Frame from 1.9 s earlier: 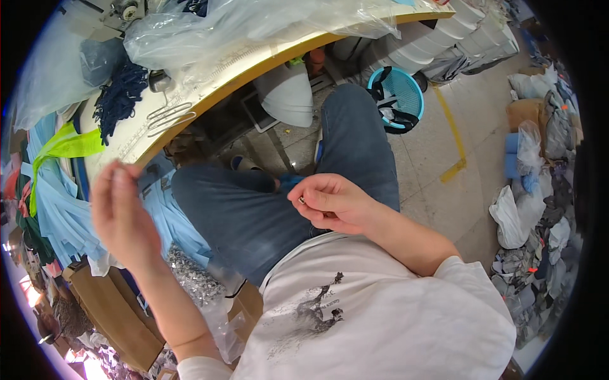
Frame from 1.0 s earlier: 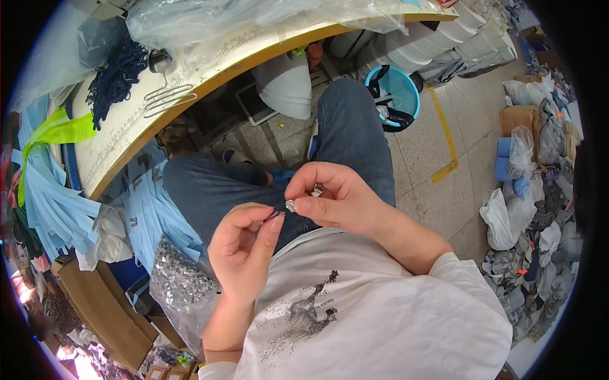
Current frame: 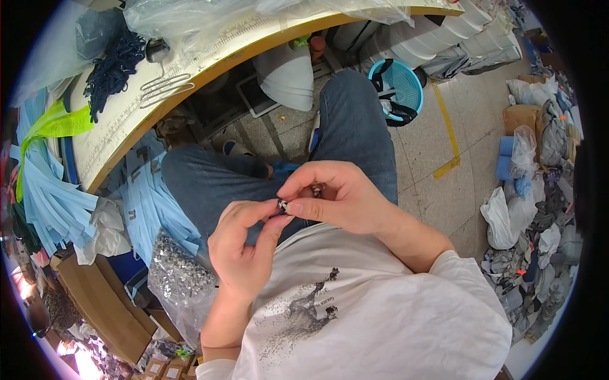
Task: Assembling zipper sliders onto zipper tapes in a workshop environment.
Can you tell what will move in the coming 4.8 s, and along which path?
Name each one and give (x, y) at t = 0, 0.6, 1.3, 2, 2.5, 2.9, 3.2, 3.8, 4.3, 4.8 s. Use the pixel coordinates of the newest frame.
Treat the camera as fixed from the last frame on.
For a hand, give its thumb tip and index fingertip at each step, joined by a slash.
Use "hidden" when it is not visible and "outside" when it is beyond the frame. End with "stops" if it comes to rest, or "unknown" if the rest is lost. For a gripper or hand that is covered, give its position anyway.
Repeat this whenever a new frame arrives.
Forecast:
short navy zipper tape: (280, 207) (281, 205) (283, 203) (283, 213) (282, 214) (282, 220) (279, 218) (275, 207) (279, 202) (283, 196)
small silver zipper slider: (283, 205) (283, 201) (277, 208) (279, 219) (278, 220) (274, 222) (274, 218) (265, 211) (269, 210) (273, 208)
left hand: (283, 218)/(272, 207) (279, 214)/(275, 204) (281, 216)/(275, 204) (286, 231)/(276, 208) (285, 233)/(273, 211) (292, 243)/(272, 216) (291, 240)/(268, 216) (279, 216)/(274, 201) stops
right hand: (295, 209)/(285, 200) (293, 201)/(287, 198) (294, 186)/(292, 192) (290, 199)/(284, 197) (291, 203)/(288, 201) (287, 199)/(287, 203) (289, 197)/(289, 198) (290, 212)/(286, 206) (287, 210)/(284, 203) (303, 173)/(301, 182)

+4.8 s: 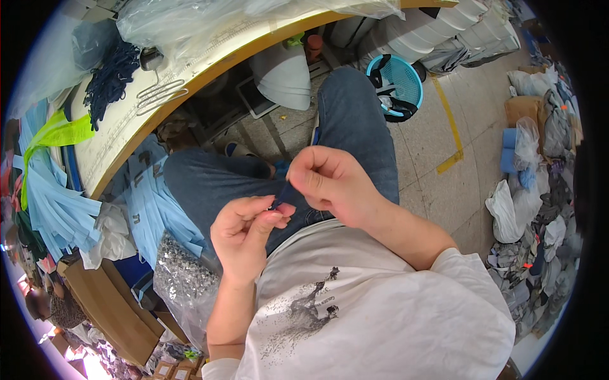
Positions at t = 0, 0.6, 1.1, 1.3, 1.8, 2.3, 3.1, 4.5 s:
small silver zipper slider: (270, 208) (269, 225) hidden hidden hidden hidden hidden hidden
short navy zipper tape: hidden hidden hidden hidden (97, 118) (83, 119) (269, 196) (276, 196)
handful of silver zipper sliders: hidden hidden outside hidden hidden hidden hidden (313, 180)
left hand: (274, 213)/(269, 199) (260, 229)/(264, 215) (252, 214)/(256, 181) (182, 170)/(180, 154) (98, 124)/(93, 126) (81, 143)/(83, 127) (265, 205)/(261, 193) (269, 208)/(248, 185)
right hand: (298, 172)/(297, 181) (293, 173)/(290, 182) outside (280, 88)/(273, 85) (302, 172)/(294, 182) (302, 178)/(292, 183) (294, 187)/(283, 186) (289, 204)/(289, 191)

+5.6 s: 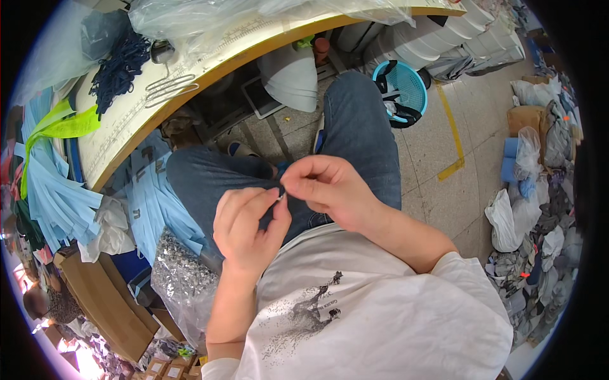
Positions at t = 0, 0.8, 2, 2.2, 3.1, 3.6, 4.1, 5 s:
short navy zipper tape: (283, 192) (279, 198) (280, 195) (273, 202) hidden hidden hidden hidden
small silver zipper slider: (281, 197) (269, 202) (270, 212) (260, 219) hidden hidden hidden hidden
short navy zipper tape: hidden hidden hidden hidden (102, 111) (76, 125) (250, 193) (273, 196)
small silver zipper slider: hidden hidden hidden hidden hidden hidden (287, 185) (280, 198)
left hand: (279, 201)/(274, 191) (284, 208)/(274, 192) (274, 220)/(268, 204) (258, 230)/(259, 211) (102, 120)/(95, 117) (81, 134)/(78, 127) (239, 199)/(240, 184) (264, 207)/(260, 201)
right hand: (294, 183)/(286, 183) (296, 197)/(291, 193) (298, 172)/(291, 175) (291, 182)/(285, 185) (303, 160)/(298, 160) (295, 170)/(283, 176) (299, 184)/(286, 180) (293, 198)/(281, 191)

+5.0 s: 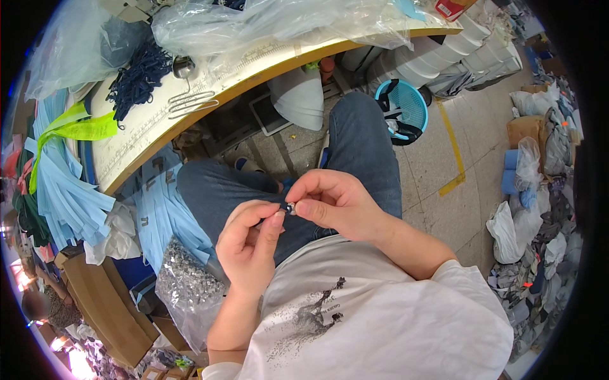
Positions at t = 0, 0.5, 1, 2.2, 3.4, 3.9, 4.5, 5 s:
short navy zipper tape: (284, 206) (286, 210) (281, 204) (304, 237) (310, 224) (311, 218) (306, 221) (302, 214)
small silver zipper slider: (290, 207) (289, 205) (284, 204) hidden hidden (304, 226) (301, 228) (295, 225)
handful of silver zipper sliders: hidden (324, 196) (319, 198) (336, 215) (343, 213) (338, 212) hidden hidden
left hand: (275, 216)/(272, 210) (279, 218)/(278, 214) (279, 213)/(274, 201) (308, 248)/(298, 235) (305, 236)/(302, 226) (307, 234)/(302, 222) (306, 233)/(298, 223) (297, 231)/(290, 218)
right hand: (302, 207)/(291, 201) (300, 210)/(292, 201) (296, 206)/(287, 195) (316, 226)/(314, 217) (316, 228)/(317, 217) (316, 225)/(316, 217) (316, 209)/(316, 210) (315, 200)/(314, 202)

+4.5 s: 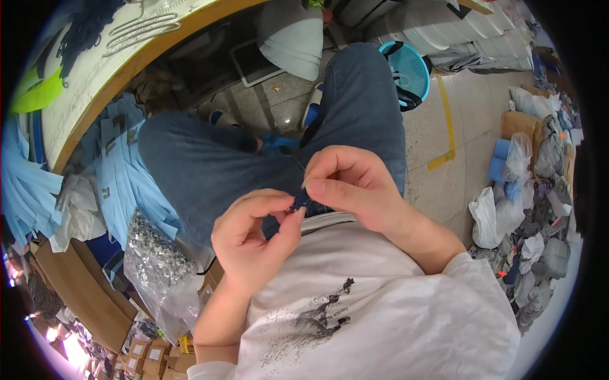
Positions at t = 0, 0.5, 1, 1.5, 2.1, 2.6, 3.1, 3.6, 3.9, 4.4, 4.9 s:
short navy zipper tape: (301, 200) (296, 191) (291, 193) (284, 196) hidden hidden hidden hidden hidden hidden hidden
small silver zipper slider: (292, 208) (283, 204) (280, 197) (272, 210) hidden hidden hidden hidden hidden hidden hidden
short navy zipper tape: hidden hidden hidden hidden hidden (71, 81) (19, 112) (150, 158) (275, 195) (286, 199) (291, 202)
small silver zipper slider: hidden hidden hidden hidden hidden hidden hidden (310, 175) (304, 175) (299, 201) (295, 196)
left hand: (297, 214)/(289, 202) (286, 211)/(278, 195) (282, 203)/(275, 183) (275, 221)/(268, 201) (187, 170)/(180, 149) (72, 88)/(67, 97) (13, 157)/(17, 154) (218, 190)/(226, 175) (264, 203)/(264, 182) (277, 211)/(267, 195) (281, 209)/(274, 207)
right hand: (316, 186)/(315, 186) (317, 175)/(314, 176) (317, 174)/(313, 174) (316, 165)/(311, 172) outside (311, 171)/(303, 165) (310, 154)/(292, 159) (321, 173)/(302, 168) (315, 167)/(294, 165) (311, 192)/(299, 194) (306, 189)/(295, 187)

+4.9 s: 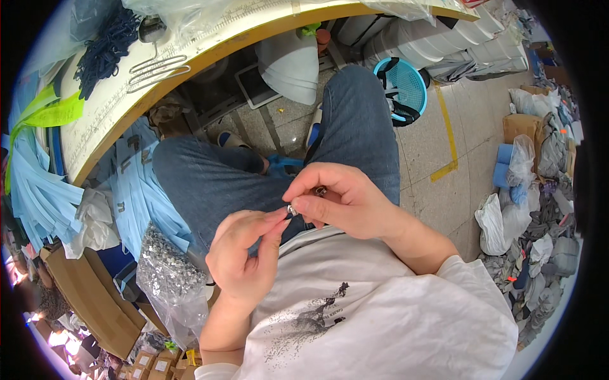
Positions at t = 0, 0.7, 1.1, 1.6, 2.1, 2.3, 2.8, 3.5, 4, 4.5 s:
short navy zipper tape: (288, 216) (285, 212) (284, 209) (283, 205) (281, 203) (282, 209) (283, 224) (288, 210) (283, 205) (286, 202)
small silver zipper slider: (291, 210) (288, 208) (288, 210) (286, 201) (282, 202) (280, 208) (276, 224) hidden hidden (279, 205)
left hand: (280, 222)/(274, 219) (279, 221)/(276, 212) (276, 222)/(278, 209) (280, 215)/(271, 204) (278, 216)/(275, 207) (283, 218)/(276, 207) (284, 229)/(274, 213) (282, 224)/(280, 208) (279, 219)/(274, 201) (280, 213)/(276, 200)
right hand: (300, 204)/(292, 203) (296, 208)/(288, 201) (293, 209)/(288, 206) (296, 202)/(292, 185) (291, 207)/(286, 198) (293, 208)/(290, 199) (298, 194)/(300, 178) (300, 216)/(300, 192) (290, 218)/(290, 201) (299, 197)/(301, 193)

